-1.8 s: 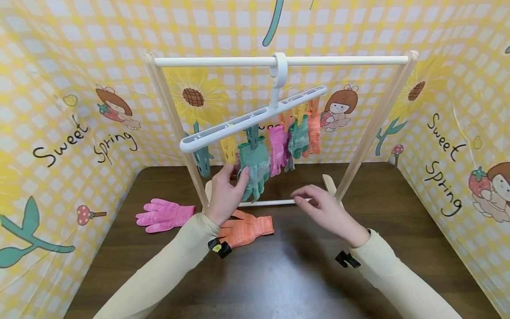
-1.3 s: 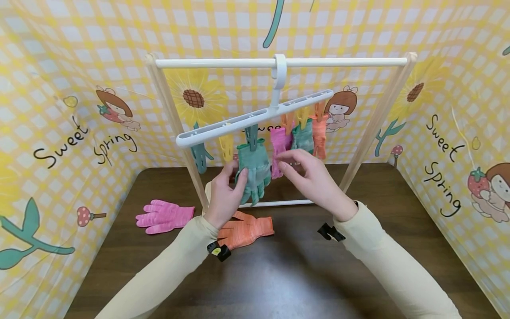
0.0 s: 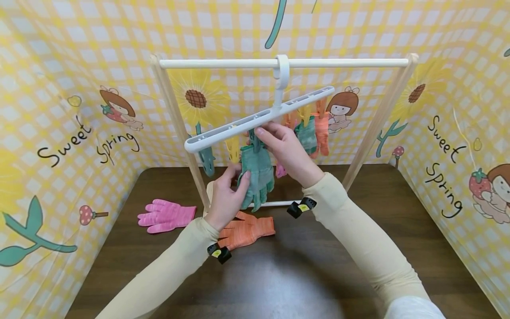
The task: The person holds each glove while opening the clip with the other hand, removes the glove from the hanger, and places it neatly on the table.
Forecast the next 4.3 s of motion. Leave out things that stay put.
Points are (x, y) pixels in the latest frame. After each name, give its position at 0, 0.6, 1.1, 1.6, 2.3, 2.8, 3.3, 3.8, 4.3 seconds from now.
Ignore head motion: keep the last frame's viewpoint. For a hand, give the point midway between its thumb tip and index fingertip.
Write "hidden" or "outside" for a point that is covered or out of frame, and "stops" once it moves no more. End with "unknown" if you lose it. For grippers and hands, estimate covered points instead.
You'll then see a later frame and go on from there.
green knit glove: (257, 175) (258, 176) (258, 179) (258, 183) (255, 187) (255, 188) (255, 190) (258, 197) (267, 200)
left hand: (241, 172) (241, 173) (243, 177) (243, 182) (242, 186) (241, 187) (241, 188) (245, 196) (254, 201)
right hand: (246, 128) (246, 127) (247, 126) (245, 127) (246, 128) (248, 130) (252, 135) (267, 155) (300, 176)

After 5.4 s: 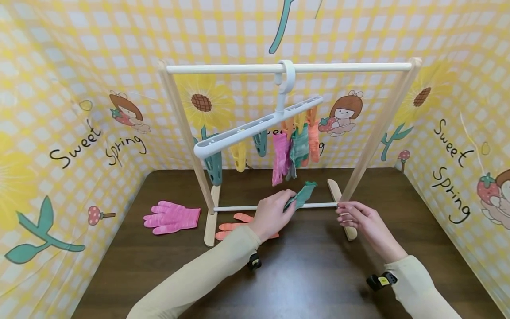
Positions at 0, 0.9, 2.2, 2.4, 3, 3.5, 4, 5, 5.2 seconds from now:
green knit glove: (302, 196) (326, 209) (314, 227) (314, 227) (316, 230) (311, 232) stops
left hand: (287, 199) (306, 214) (310, 238) (309, 238) (305, 235) (298, 220) (286, 201) (271, 160) (275, 153)
right hand: (331, 206) (337, 208) (346, 213) (345, 214) (344, 212) (339, 207) (331, 200) (305, 171) (300, 161)

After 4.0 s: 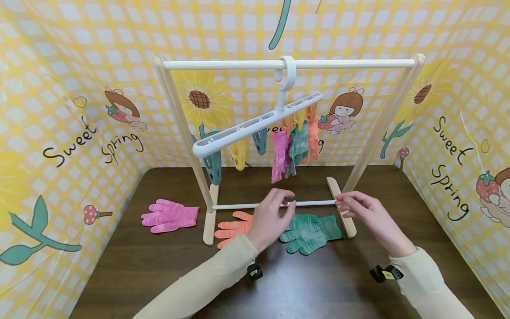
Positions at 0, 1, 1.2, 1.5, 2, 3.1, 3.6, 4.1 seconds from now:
pink knit glove: (279, 156) (279, 156) (279, 151) (281, 149) (281, 151) (284, 166) stops
left hand: (286, 199) (271, 158) (274, 151) (276, 144) (277, 140) (268, 153) (270, 148) (273, 151)
right hand: (331, 198) (306, 169) (300, 159) (297, 140) (287, 122) (279, 120) stops

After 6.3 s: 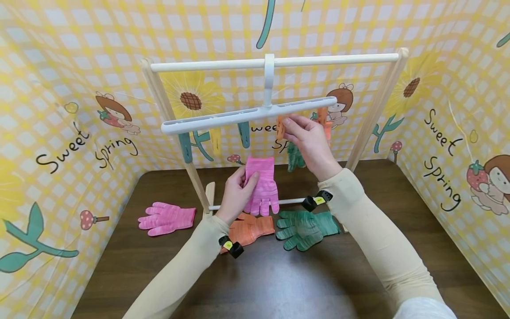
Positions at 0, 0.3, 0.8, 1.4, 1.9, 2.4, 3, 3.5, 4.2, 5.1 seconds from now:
pink knit glove: (261, 186) (259, 187) (257, 190) (247, 195) (232, 201) (208, 206) (181, 205) (162, 212) (142, 221) (162, 244)
left hand: (250, 173) (247, 175) (245, 179) (235, 188) (223, 195) (199, 202) (169, 201) (150, 210) (134, 220) (175, 246)
right hand: (275, 118) (278, 120) (282, 122) (291, 139) (299, 163) (307, 175) (314, 183) (319, 188) (320, 191) (322, 195)

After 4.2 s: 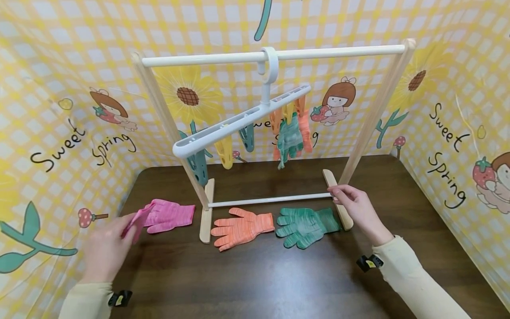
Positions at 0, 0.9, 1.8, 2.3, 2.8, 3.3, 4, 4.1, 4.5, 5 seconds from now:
pink knit glove: (139, 222) (159, 244) (160, 245) (160, 245) (153, 249) stops
left hand: (132, 219) (174, 245) (170, 242) (175, 239) (193, 230) (214, 220) (240, 204) (242, 201) (253, 185) (261, 162)
right hand: (321, 189) (323, 192) (321, 194) (319, 194) (316, 189) (314, 180) (309, 168) (307, 166) (304, 154) (299, 141)

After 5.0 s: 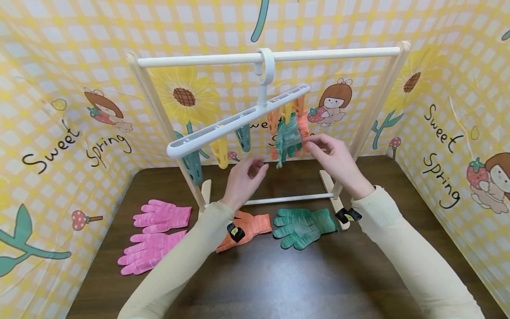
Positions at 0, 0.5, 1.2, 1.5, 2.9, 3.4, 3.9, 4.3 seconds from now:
green knit glove: (288, 138) (288, 138) (291, 139) (292, 140) (289, 155) (293, 155) (291, 160) (286, 166)
left hand: (258, 163) (263, 147) (276, 131) (275, 129) (273, 139) (272, 145) (271, 150) (266, 158)
right hand: (296, 142) (294, 125) (288, 111) (287, 110) (280, 115) stops

